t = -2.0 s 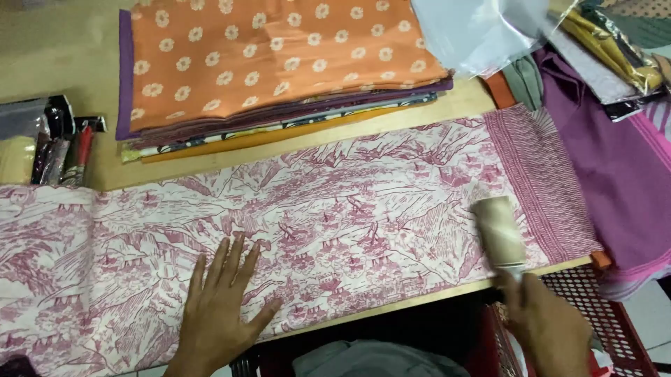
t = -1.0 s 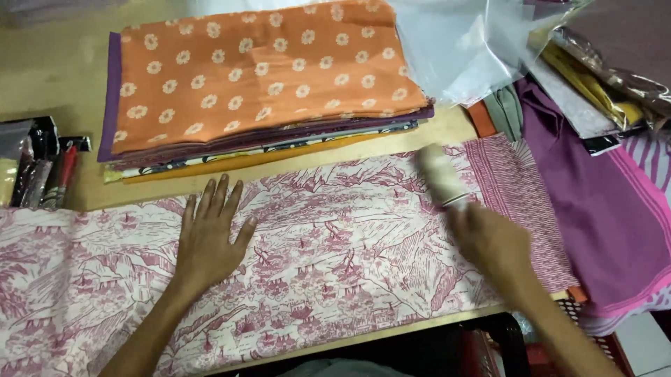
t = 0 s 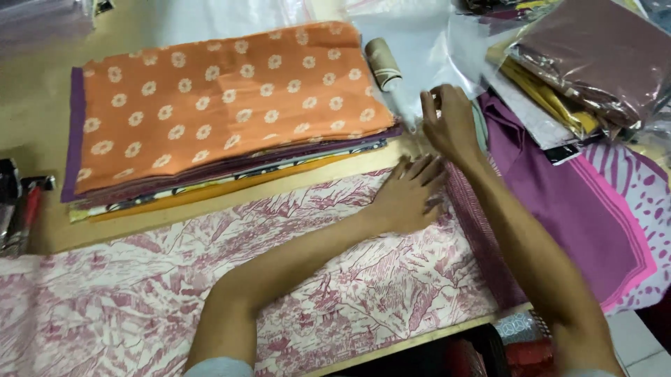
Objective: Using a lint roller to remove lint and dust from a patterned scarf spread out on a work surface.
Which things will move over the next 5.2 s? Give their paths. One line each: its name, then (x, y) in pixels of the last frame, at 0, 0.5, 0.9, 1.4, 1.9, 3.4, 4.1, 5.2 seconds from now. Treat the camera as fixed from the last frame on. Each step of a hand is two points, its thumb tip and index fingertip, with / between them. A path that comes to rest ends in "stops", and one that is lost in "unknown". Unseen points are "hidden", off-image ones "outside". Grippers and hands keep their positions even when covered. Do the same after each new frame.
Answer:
pink and white patterned scarf: (199, 304) (199, 304) (199, 304) (203, 293) (209, 290) (220, 281) (250, 291) (245, 297)
left hand: (439, 207)/(446, 176) (470, 175)/(459, 145) (467, 170)/(468, 157) (477, 163)/(475, 158) (452, 151)/(456, 153) (514, 146)/(499, 136) (321, 293)/(339, 253) (1, 297)/outside
right hand: (423, 94)/(431, 99) (490, 260)/(513, 234) (502, 257)/(532, 232) (498, 262)/(501, 266) (535, 255)/(520, 256) (553, 241)/(549, 246) (441, 196)/(480, 161) (447, 183)/(461, 164)

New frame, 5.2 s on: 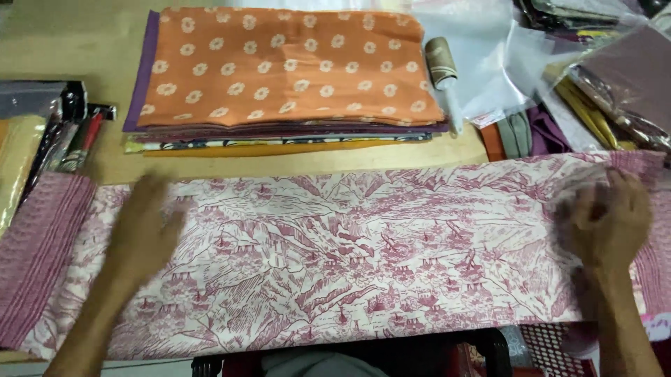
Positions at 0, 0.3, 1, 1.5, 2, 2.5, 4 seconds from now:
pink and white patterned scarf: (351, 260) (351, 260) (343, 241) (338, 235) (344, 245) (361, 253) (361, 253)
left hand: (185, 205)/(174, 172) (361, 216)/(372, 185) (638, 176)/(625, 146) (645, 158)/(647, 147) (666, 136)/outside (469, 265)/(484, 234) (110, 217)/(94, 182)
right hand: (590, 187)/(610, 171) (637, 213)/(653, 199) outside outside outside (510, 239)/(524, 205) (332, 233)/(341, 193)

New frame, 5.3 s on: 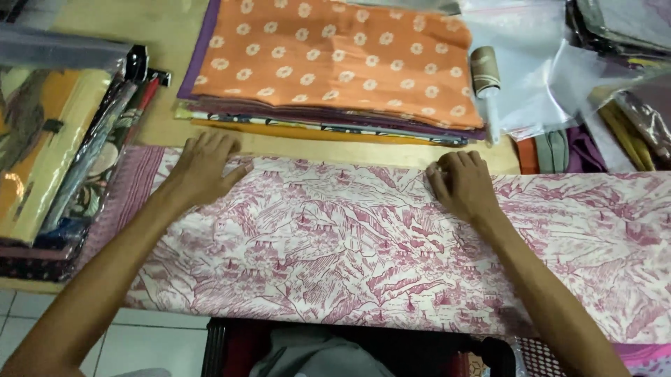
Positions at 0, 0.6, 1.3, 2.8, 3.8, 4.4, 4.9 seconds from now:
left hand: (247, 171)/(238, 150) (225, 172)/(214, 159) (215, 175)/(213, 146) (192, 142)/(184, 147) (281, 263)/(285, 228) (182, 237)/(163, 211) (184, 168)/(158, 139)
right hand: (430, 175)/(439, 169) (430, 170)/(443, 172) (423, 173)/(431, 175) (425, 175)/(444, 183) (434, 161)/(445, 171) (436, 159)/(444, 169) (448, 154)/(447, 158)

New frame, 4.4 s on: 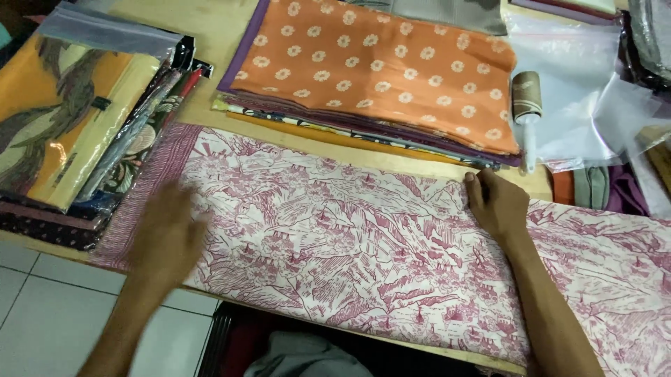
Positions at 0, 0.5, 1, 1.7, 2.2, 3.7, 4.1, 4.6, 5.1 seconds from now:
lint roller: (527, 109) (527, 109) (527, 109) (527, 109) (527, 109) (426, 220) (374, 212) (329, 194) (329, 212)
left hand: (210, 216)/(196, 189) (221, 151)/(201, 120) (299, 220)/(293, 181) (281, 254)/(273, 212) (196, 204)/(170, 177) (252, 204)/(244, 165) (244, 220)/(228, 198) (331, 236)/(316, 226) (324, 249)/(302, 249)
right hand: (468, 176)/(474, 187) (483, 172)/(480, 177) (451, 236)/(449, 199) (493, 216)/(502, 183) (494, 217)/(503, 185) (419, 257)/(425, 253) (456, 223)/(456, 242) (479, 183)/(485, 200) (482, 181)/(487, 199)

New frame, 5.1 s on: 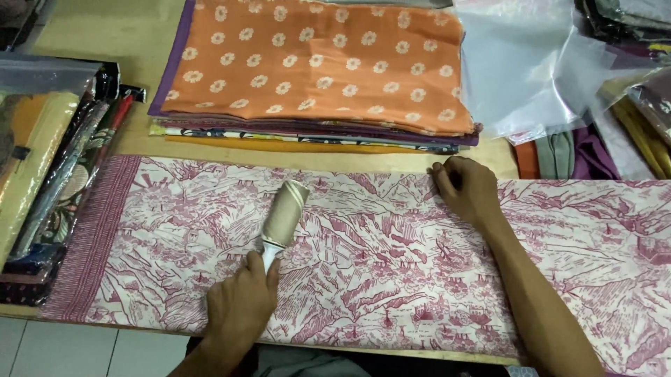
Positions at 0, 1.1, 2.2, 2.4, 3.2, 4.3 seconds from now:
lint roller: (281, 225) (116, 196) (198, 196) (155, 186) (270, 250) (121, 212)
left hand: (278, 266)/(258, 268) (127, 221)/(101, 233) (198, 231)/(180, 226) (158, 213)/(141, 225) (259, 290)/(237, 289) (125, 247)/(103, 252)

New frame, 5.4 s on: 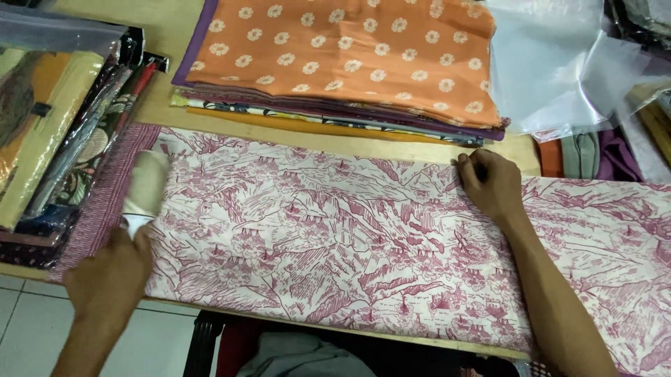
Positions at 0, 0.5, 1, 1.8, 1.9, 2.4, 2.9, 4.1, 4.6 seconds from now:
lint roller: (144, 196) (236, 248) (161, 253) (294, 310) (290, 309) (207, 275) (97, 261) (157, 217) (137, 198)
left hand: (145, 231)/(127, 255) (223, 299)/(202, 287) (157, 298)/(141, 313) (278, 356)/(260, 354) (274, 353)/(258, 346) (201, 323)/(183, 332) (93, 298)/(86, 321) (158, 253)/(129, 266) (136, 235)/(117, 252)

